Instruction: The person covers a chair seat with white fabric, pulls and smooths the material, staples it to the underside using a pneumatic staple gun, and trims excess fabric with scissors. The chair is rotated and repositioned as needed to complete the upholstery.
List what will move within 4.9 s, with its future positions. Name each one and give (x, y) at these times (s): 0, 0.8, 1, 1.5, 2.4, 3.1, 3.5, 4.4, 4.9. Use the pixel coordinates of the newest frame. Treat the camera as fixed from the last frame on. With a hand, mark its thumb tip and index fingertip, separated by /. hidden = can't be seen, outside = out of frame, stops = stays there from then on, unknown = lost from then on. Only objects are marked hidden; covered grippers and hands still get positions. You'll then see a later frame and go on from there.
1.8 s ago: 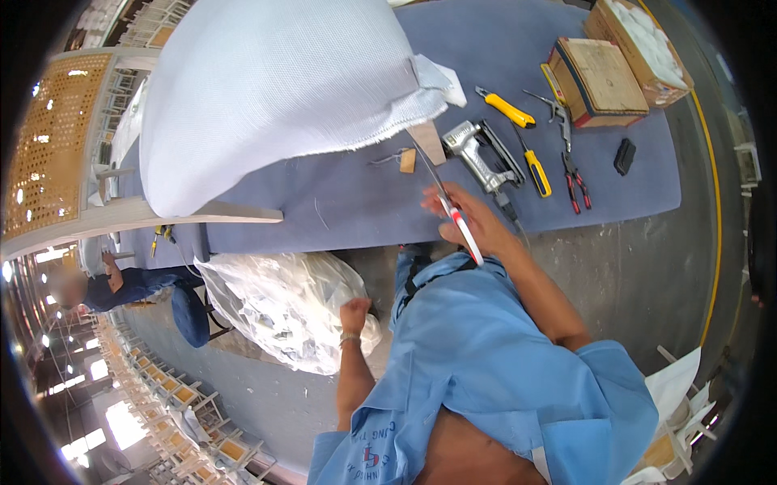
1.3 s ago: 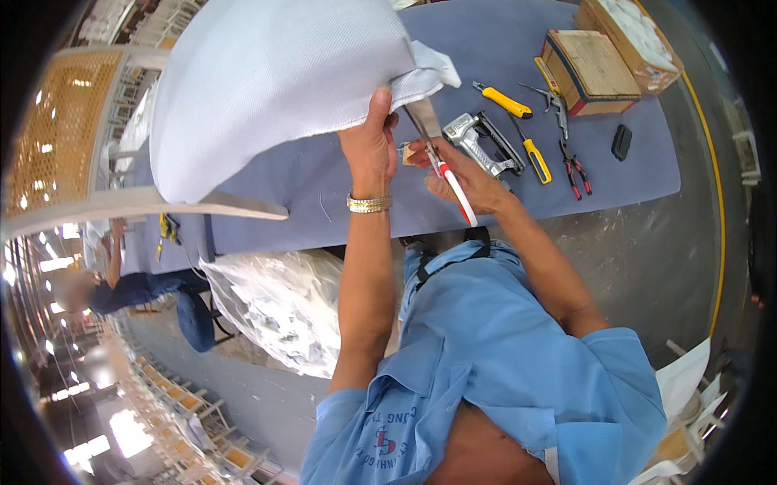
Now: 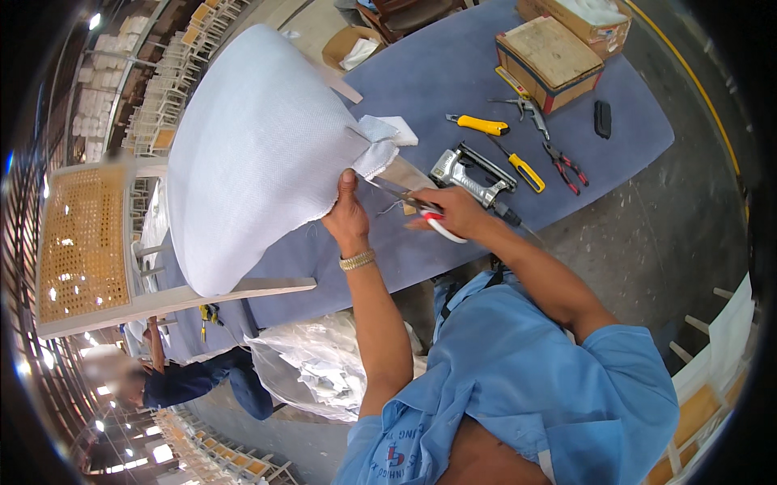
wooden chair with white fabric seat and cane back: (255, 158) (236, 199) (236, 199) (236, 199) (252, 177) (295, 153) (297, 136) (262, 150) (320, 169)
red and white handled scissors: (424, 209) (533, 127) (531, 148) stops
silver pneumatic staple gun: (470, 176) (470, 176) (470, 176) (477, 193) (474, 175) stops
small tan block: (409, 207) (409, 207) (409, 207) (407, 213) (402, 223) hidden hidden hidden hidden
left hand: (347, 172)/(338, 167) outside outside (166, 368)/(146, 344) (146, 325)/(140, 292) (159, 312)/(160, 283) (152, 309)/(161, 281) (116, 255)/(133, 250) (183, 218)/(189, 229)
right hand: (415, 228)/(416, 198) (472, 122)/(470, 107) (455, 133)/(461, 119) (462, 204)/(466, 201) (401, 226)/(413, 223) (484, 129)/(479, 111) (437, 124)/(440, 107) (215, 109)/(267, 59) (274, 101)/(307, 76)

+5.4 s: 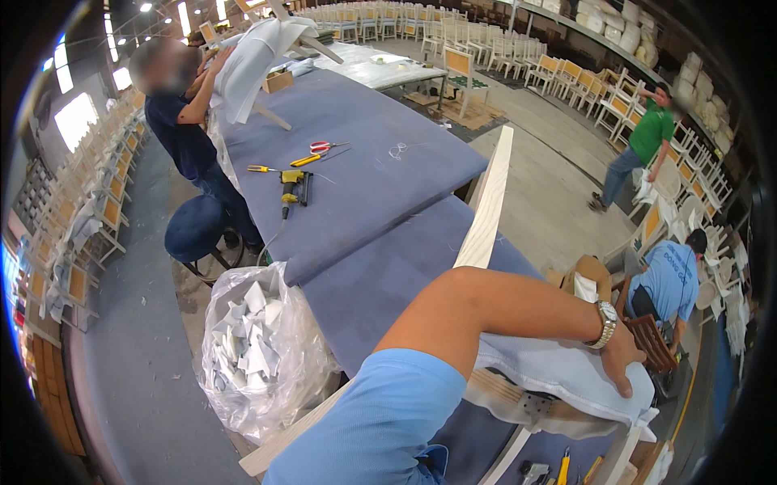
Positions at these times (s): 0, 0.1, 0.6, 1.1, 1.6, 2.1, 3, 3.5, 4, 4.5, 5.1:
wooden chair with white fabric seat and cane back: (540, 370) (537, 372) (523, 358) (541, 347) (539, 350) (533, 354) (546, 350) (537, 356) (531, 362) (536, 384) (528, 384)
silver pneumatic staple gun: (535, 474) (535, 474) (535, 474) (535, 474) (535, 474) (535, 474) (535, 474) (535, 474) (535, 474) (535, 474) outside
left hand: (624, 394)/(639, 356) (619, 405)/(642, 363) (572, 426)/(628, 397) (569, 425)/(613, 412) (678, 318)/(674, 296) (630, 409)/(647, 383) (601, 445)/(645, 412) (637, 404)/(644, 381) (614, 417)/(650, 384) (611, 415)/(652, 383) (614, 419)/(653, 374)
right hand: (609, 470)/(615, 459) (592, 484)/(596, 475) (553, 453)/(537, 426) (616, 421)/(578, 418) (600, 423)/(582, 412) (588, 419)/(602, 402) (604, 434)/(606, 411) (596, 423)/(590, 412) (593, 406)/(605, 396) (524, 476)/(532, 473) outside

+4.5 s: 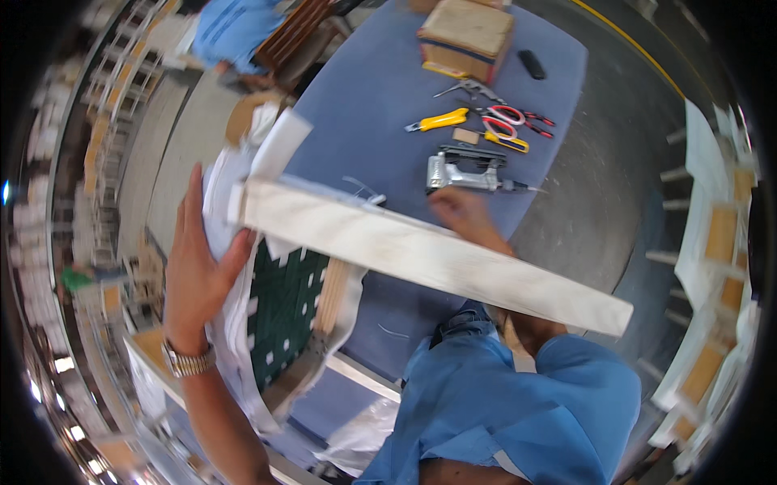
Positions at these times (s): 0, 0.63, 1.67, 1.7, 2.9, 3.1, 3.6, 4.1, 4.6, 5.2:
wooden chair with white fabric seat and cane back: (273, 303) (283, 299) (279, 289) (283, 288) (268, 272) (271, 270) (267, 296) (276, 309) (278, 307) (270, 312)
silver pneumatic staple gun: (464, 171) (463, 231) (319, 249) (320, 247) (355, 182) (343, 187) (350, 180) (336, 195) (341, 201) (371, 263)
left hand: (248, 230)/(198, 164) (255, 218)/(187, 171) (256, 227)/(204, 161) (256, 227)/(204, 160) (175, 182)/(188, 169) (208, 170)/(236, 160) (227, 192)/(215, 154) (253, 209)/(203, 170) (251, 188)/(216, 149) (263, 239)/(206, 180)
right hand: (435, 212)/(432, 198) (470, 222)/(469, 209) (337, 273)/(322, 240) (337, 271)/(324, 242) (351, 205)/(354, 186) (344, 206)/(345, 185) (352, 201)/(340, 178) (336, 215)/(330, 195) (342, 224)/(342, 193) (362, 278)/(349, 247)

